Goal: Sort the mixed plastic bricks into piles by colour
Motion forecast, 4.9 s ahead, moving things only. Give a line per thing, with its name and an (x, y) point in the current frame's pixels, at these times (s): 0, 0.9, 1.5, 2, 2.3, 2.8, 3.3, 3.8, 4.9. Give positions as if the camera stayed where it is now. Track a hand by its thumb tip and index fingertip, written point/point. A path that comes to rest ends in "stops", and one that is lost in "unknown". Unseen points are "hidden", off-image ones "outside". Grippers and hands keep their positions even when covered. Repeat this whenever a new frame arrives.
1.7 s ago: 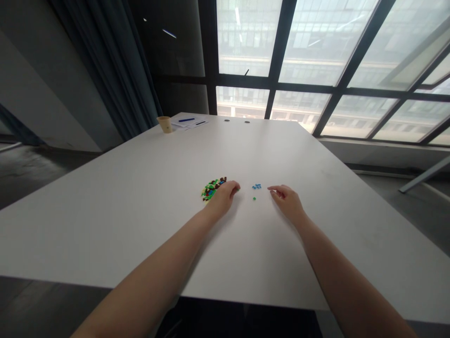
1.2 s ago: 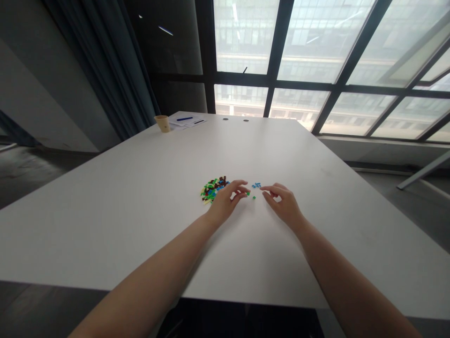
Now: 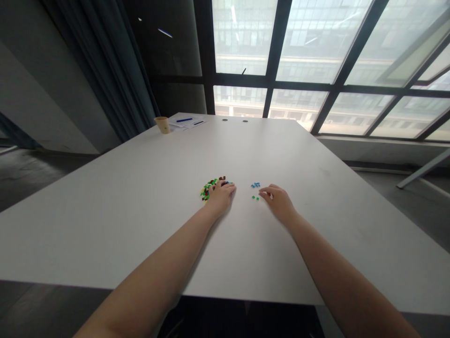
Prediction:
small green brick: hidden (248, 195) (250, 197) (260, 198) stops
pale yellow brick: hidden hidden hidden hidden hidden hidden hidden (244, 196) (256, 214)
left hand: (232, 191)/(237, 190) (249, 197)/(246, 192) (251, 198)/(248, 192) (227, 187)/(228, 186) (214, 204)/(209, 192) (218, 199)/(220, 196) (218, 191)/(221, 188) (241, 193)/(235, 186) (223, 194)/(227, 193)
right hand: (262, 193)/(260, 194) (269, 191)/(264, 191) (256, 200)/(252, 195) (261, 200)/(259, 196) (261, 199)/(258, 194) (269, 192)/(267, 190) (269, 193)/(266, 192) (253, 201)/(251, 193) (263, 212)/(260, 212)

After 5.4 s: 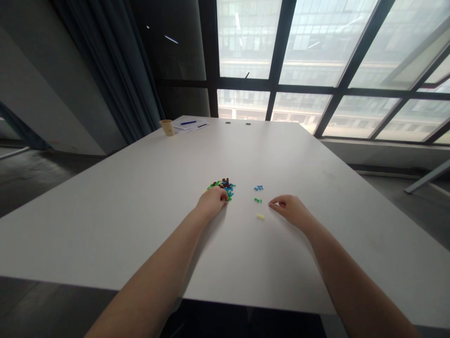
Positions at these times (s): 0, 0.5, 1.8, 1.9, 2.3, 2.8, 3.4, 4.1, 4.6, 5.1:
small green brick: hidden (246, 196) (264, 201) (264, 201) (264, 201) hidden hidden hidden hidden hidden
small green brick: hidden hidden hidden hidden hidden (248, 199) (253, 201) (261, 198) (265, 201) (266, 202)
left hand: (225, 202)/(228, 202) (244, 199)/(245, 197) (231, 201)/(235, 201) (229, 201)/(235, 203) (231, 198)/(237, 198) (246, 199)/(249, 199) (251, 202)/(252, 198) (222, 208)/(215, 198) (215, 205)/(221, 204) (236, 196)/(242, 196)
right hand: (272, 204)/(270, 207) (271, 204)/(268, 206) (268, 198)/(265, 195) (274, 194)/(271, 192) (274, 195)/(270, 194) (262, 201)/(258, 198) (257, 203)/(253, 202) (263, 200)/(263, 197) (269, 202)/(267, 199) (272, 197)/(268, 194)

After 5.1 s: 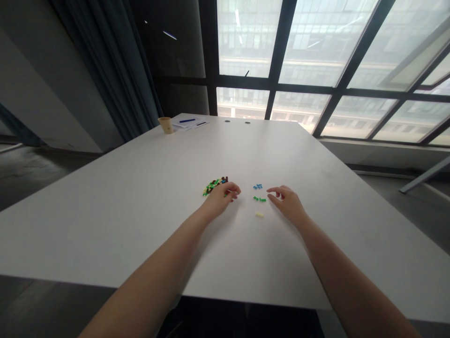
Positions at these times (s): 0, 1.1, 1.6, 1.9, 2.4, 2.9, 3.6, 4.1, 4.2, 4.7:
small whitish brick: hidden hidden hidden hidden (245, 197) (252, 204) (280, 187) stops
left hand: (235, 194)/(241, 194) (235, 193)/(236, 185) (224, 200)/(224, 198) (226, 202)/(223, 202) (244, 198)/(244, 201) (253, 207)/(251, 210) (240, 190)/(239, 189) (228, 198)/(230, 194) (230, 201)/(230, 197) (233, 197)/(233, 195)
right hand: (270, 195)/(267, 192) (262, 202)/(260, 204) (276, 192)/(274, 193) (273, 194)/(270, 195) (270, 193)/(266, 193) (254, 207)/(251, 206) (281, 188)/(279, 184) (283, 190)/(280, 190) (280, 191)/(277, 191) (278, 191)/(275, 192)

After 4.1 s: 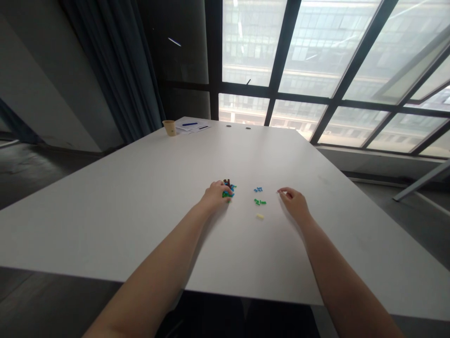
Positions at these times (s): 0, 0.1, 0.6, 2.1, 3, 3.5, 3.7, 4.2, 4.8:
left hand: (230, 199)/(231, 196) (231, 203)/(232, 198) (235, 198)/(234, 197) (234, 194)/(237, 193) (231, 198)/(232, 201) (251, 199)/(253, 195) (252, 200)/(252, 197) (253, 201)/(253, 198) (228, 197)/(232, 198)
right hand: (282, 193)/(279, 193) (279, 194)/(276, 194) (277, 194)/(274, 195) (264, 205)/(263, 206) (273, 196)/(271, 199) (268, 198)/(266, 200) (267, 198)/(265, 199) (260, 202)/(256, 202) (275, 195)/(273, 197)

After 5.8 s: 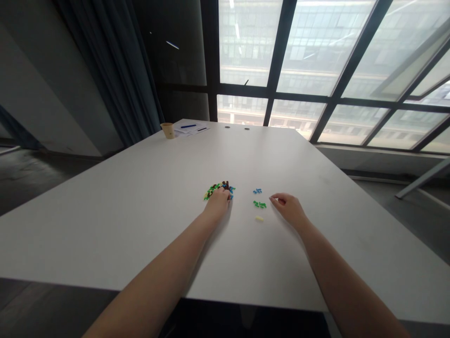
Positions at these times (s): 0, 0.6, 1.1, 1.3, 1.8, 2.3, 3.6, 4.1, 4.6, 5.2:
small green brick: hidden (241, 195) (252, 199) (254, 202) (260, 206) (257, 209) hidden hidden hidden hidden
small green brick: hidden hidden hidden hidden hidden hidden (251, 204) (261, 207) (260, 207) hidden
left hand: (228, 199)/(231, 201) (239, 196)/(240, 196) (250, 200)/(250, 198) (252, 202)/(251, 200) (224, 192)/(226, 189) (226, 202)/(227, 200) (252, 205)/(250, 204) (233, 194)/(233, 194) (218, 195)/(221, 194) (230, 197)/(230, 198)
right hand: (272, 198)/(271, 201) (272, 198)/(270, 201) (264, 202)/(261, 199) (257, 207)/(256, 202) (261, 207)/(260, 208) (273, 197)/(270, 199) (255, 207)/(252, 203) (263, 207)/(261, 209) (277, 195)/(275, 197) (274, 197)/(272, 200)

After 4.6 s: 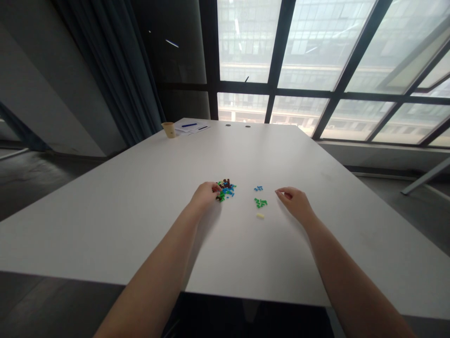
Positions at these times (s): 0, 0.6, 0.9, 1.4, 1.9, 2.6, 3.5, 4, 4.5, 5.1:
small green brick: hidden hidden (244, 193) (250, 196) (253, 203) hidden hidden hidden hidden hidden
small blue brick: hidden hidden hidden hidden hidden hidden (247, 191) (251, 198) (267, 191) (264, 190)
left hand: (219, 193)/(222, 192) (231, 195)/(231, 196) (243, 193)/(242, 193) (248, 197)/(248, 196) (255, 204)/(254, 201) (227, 185)/(226, 183) (246, 194)/(246, 184) (251, 199)/(253, 188) (230, 188)/(234, 187) (235, 197)/(236, 195)
right hand: (278, 192)/(276, 194) (275, 195)/(273, 197) (274, 195)/(272, 198) (266, 198)/(262, 196) (257, 203)/(253, 201) (273, 196)/(271, 195) (272, 195)/(268, 195) (256, 199)/(252, 198) (270, 192)/(269, 193) (275, 193)/(271, 192)

